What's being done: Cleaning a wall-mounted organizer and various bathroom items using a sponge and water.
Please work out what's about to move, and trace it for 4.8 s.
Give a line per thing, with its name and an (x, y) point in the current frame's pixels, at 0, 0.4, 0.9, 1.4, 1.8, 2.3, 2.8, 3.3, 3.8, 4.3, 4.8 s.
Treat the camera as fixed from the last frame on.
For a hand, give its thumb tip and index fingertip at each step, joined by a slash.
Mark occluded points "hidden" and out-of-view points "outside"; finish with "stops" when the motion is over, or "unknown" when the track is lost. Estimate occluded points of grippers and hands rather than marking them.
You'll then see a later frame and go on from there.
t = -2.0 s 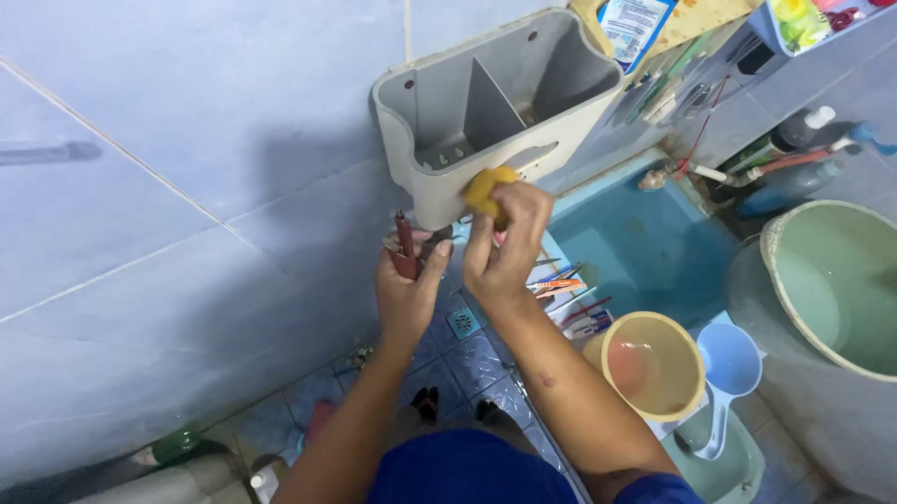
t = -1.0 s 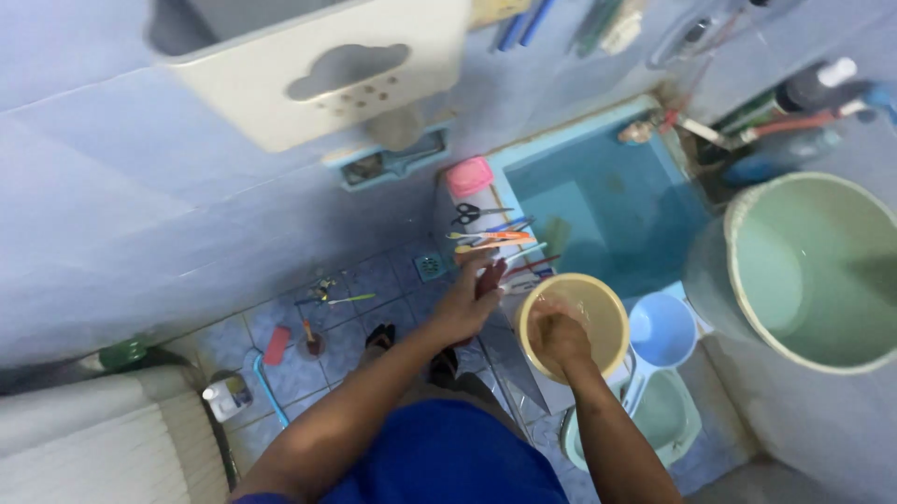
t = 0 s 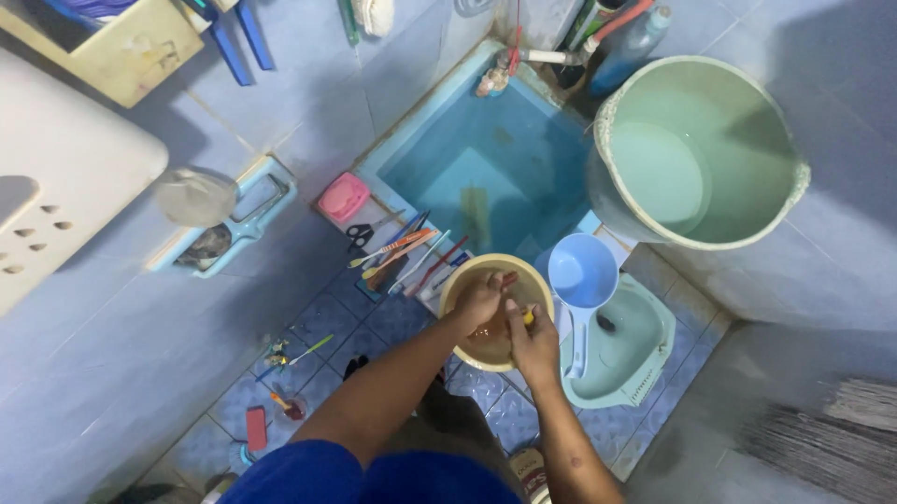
yellow sponge: (527, 318) (518, 310) hidden hidden hidden (304, 361) (254, 382) (196, 406) outside outside outside
reddish-brown tube-like sheath: (502, 287) (489, 313) (401, 317) (234, 490) (200, 497) (189, 444) (172, 417) (185, 402) (156, 311) (89, 255) (40, 264)
left hand: (500, 275)/(511, 284) (491, 294)/(500, 306) (405, 332)/(397, 309) (245, 477)/(252, 474) (211, 490)/(204, 486) (156, 437)/(180, 415) (156, 421)/(161, 405) (170, 398)/(197, 372) outside outside outside
right hand: (510, 307)/(512, 320) (504, 307)/(507, 305) (495, 323)/(493, 313) (488, 299)/(507, 290) (500, 283)/(516, 299) (302, 346)/(287, 345) (154, 410)/(158, 407) (186, 378)/(186, 383) (138, 297)/(145, 290) (40, 229)/(75, 234) outside/(33, 247)

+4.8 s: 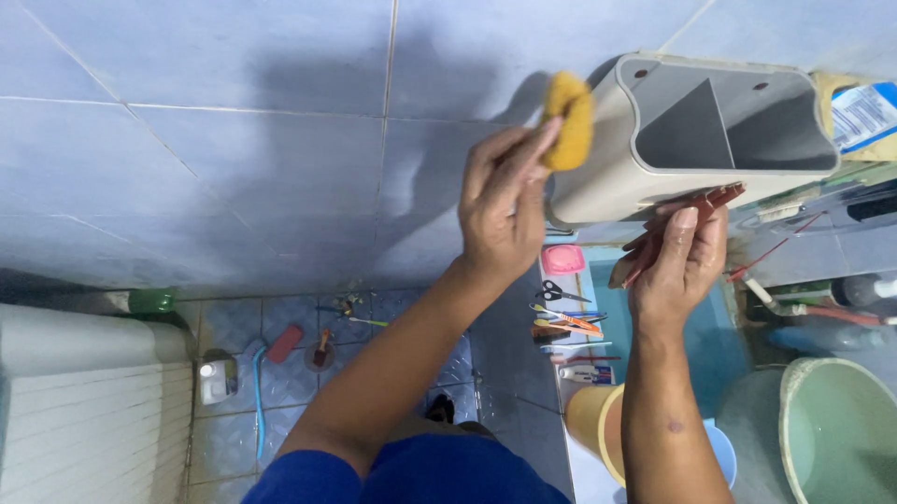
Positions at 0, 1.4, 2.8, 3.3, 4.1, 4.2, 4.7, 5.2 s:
yellow sponge: (568, 122) (560, 227) (552, 317) (749, 241) (649, 260) (717, 258) (700, 241) (686, 240)
reddish-brown tube-like sheath: (676, 231) (676, 243) (538, 338) (550, 170) (552, 167) (559, 170) (563, 169) (555, 165)
left hand: (540, 161)/(548, 123) (561, 247)/(576, 234) (536, 316)/(542, 307) (601, 193)/(571, 189) (601, 206)/(564, 193) (606, 210)/(567, 194) (611, 212)/(570, 192) (601, 210)/(555, 190)
right hand: (689, 211)/(664, 215) (692, 224)/(668, 223) (564, 320)/(548, 306) (760, 227)/(771, 229) (659, 264)/(675, 263) (714, 250)/(730, 247) (698, 243)/(738, 231) (683, 248)/(716, 229)

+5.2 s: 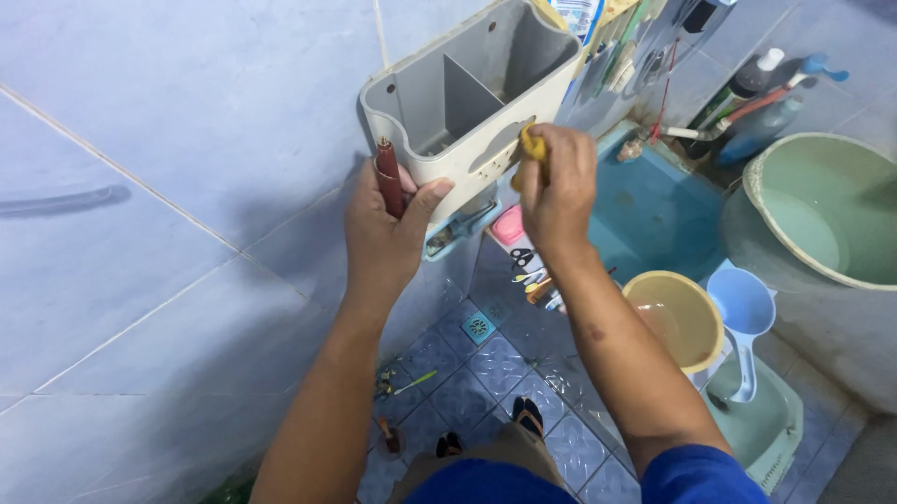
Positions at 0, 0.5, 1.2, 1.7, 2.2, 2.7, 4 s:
yellow sponge: (528, 154) (493, 192) (468, 221) (462, 328) (422, 321) (434, 299) (451, 333)
reddish-brown tube-like sheath: (390, 179) (390, 180) (397, 174) (439, 347) (420, 354) (433, 351) (459, 339)
left hand: (446, 183)/(407, 195) (447, 181)/(409, 193) (455, 181)/(417, 191) (465, 325)/(462, 323) (434, 324)/(423, 314) (389, 335)/(430, 299) (472, 356)/(448, 328)
right hand: (534, 160)/(536, 132) (496, 189)/(503, 167) (473, 219)/(477, 202) (473, 309)/(470, 303) (443, 378)/(450, 338) (438, 357)/(440, 321) (468, 336)/(458, 327)

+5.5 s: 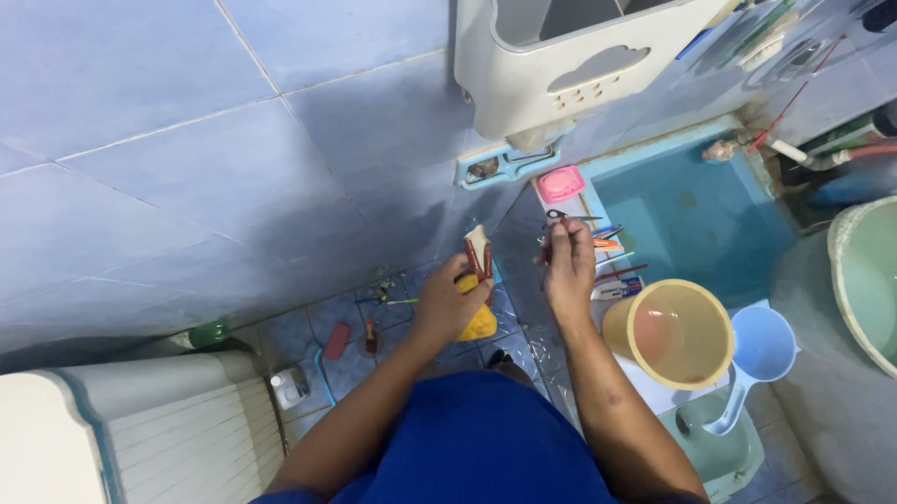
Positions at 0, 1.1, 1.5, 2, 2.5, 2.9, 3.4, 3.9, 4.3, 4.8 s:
yellow sponge: (475, 311) (481, 315) (472, 326) (465, 329) (464, 317) (465, 315) (471, 333) (418, 342) (365, 368) (375, 346)
reddish-brown tube-like sheath: (478, 255) (490, 253) (488, 259) (486, 254) (467, 251) (464, 254) (489, 273) outside (514, 54) (511, 27)
left hand: (490, 285)/(476, 266) (478, 261)/(489, 259) (470, 270)/(483, 259) (454, 257)/(475, 252) (459, 247)/(462, 242) (462, 251)/(461, 242) (499, 292)/(490, 275) (438, 297)/(422, 267) (378, 317)/(362, 298) (377, 292)/(381, 294)
right hand: (557, 228)/(553, 228) (491, 250)/(498, 233) (498, 257)/(493, 244) (488, 261)/(485, 237) (514, 246)/(511, 225) (490, 277)/(494, 257) (486, 283)/(487, 257) outside (498, 16)/(519, 52) outside/(616, 14)

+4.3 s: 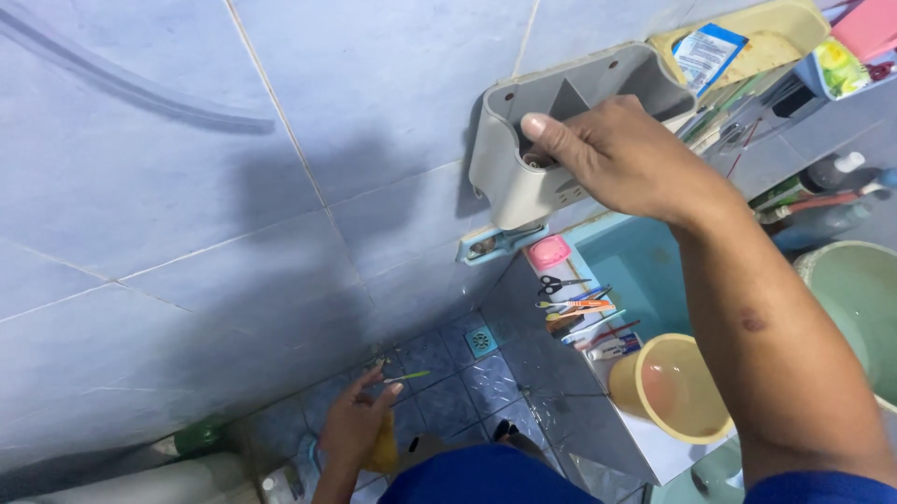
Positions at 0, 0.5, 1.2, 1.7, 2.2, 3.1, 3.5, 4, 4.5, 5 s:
yellow sponge: (383, 444) (393, 419) (485, 375) (661, 365) (661, 365) hidden hidden hidden hidden hidden
reddish-brown tube-like sheath: (538, 155) (545, 137) stops
peach toothbrush with yellow head: (579, 312) (579, 312) (579, 312) (579, 312) (579, 312) (568, 292) (576, 283) (608, 303) (673, 270) (715, 16)
white and orange toothbrush: (575, 304) (575, 304) (575, 304) (575, 304) (575, 304) (571, 297) (579, 276) (609, 292) (675, 258) (779, 8)
left hand: (399, 388)/(379, 371) (398, 363)/(399, 364) (473, 342)/(480, 339) (475, 352)/(486, 376) (485, 388)/(485, 391) (462, 368)/(462, 372) (467, 361)/(464, 365) (581, 305)/(579, 298) (657, 276)/(654, 261) outside
right hand: (529, 131)/(538, 152) (668, 99)/(624, 129) (507, 367)/(500, 359) (704, 351)/(716, 343) (574, 294)/(577, 276) (573, 289)/(567, 284) (587, 288)/(580, 285) (598, 317)/(593, 303) (640, 288)/(639, 276) (755, 0)/(765, 9)

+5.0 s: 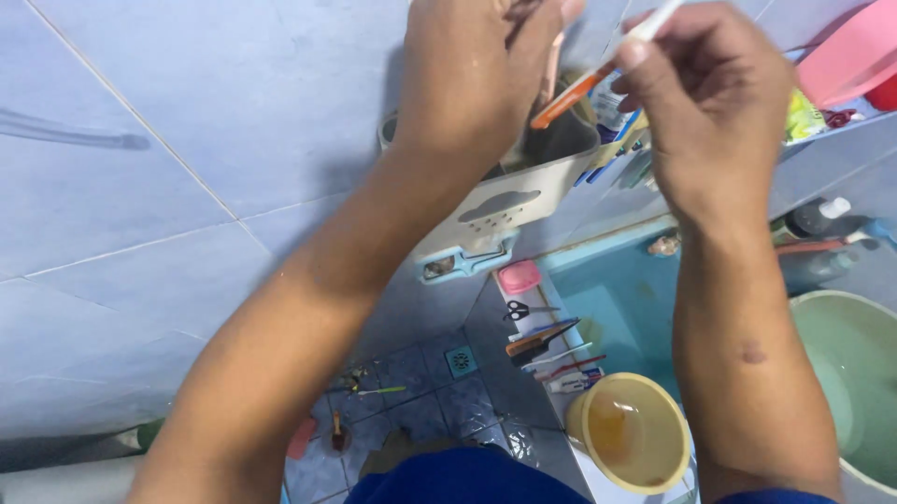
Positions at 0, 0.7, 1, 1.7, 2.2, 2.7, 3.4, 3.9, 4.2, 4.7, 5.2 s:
peach toothbrush with yellow head: (551, 67) (554, 76) (557, 72) (543, 101) stops
white and orange toothbrush: (605, 64) (565, 85) (569, 76) (556, 103) stops
blue toothbrush: (541, 330) (541, 330) (541, 330) (541, 330) (535, 319) (531, 310) (573, 316) (580, 267) (595, 273) (567, 97) (537, 106)
left hand: (573, 1)/(556, 34) (560, 63)/(537, 46) (547, 65)/(530, 57) (436, 335)/(434, 330) (477, 364)/(475, 361) (470, 358)/(466, 356) (558, 317)/(567, 328) (554, 286)/(558, 282) (562, 296)/(562, 285) (517, 343)/(521, 337) (484, 344)/(491, 339)
right hand: (629, 48)/(642, 57) (570, 81)/(590, 78) (584, 71)/(597, 72) (588, 268)/(592, 267) (541, 311)/(535, 301) (541, 310)/(537, 297) (577, 329)/(556, 338) (604, 319)/(592, 288) (595, 285)/(590, 279) (602, 85)/(596, 91) (564, 105)/(584, 112)

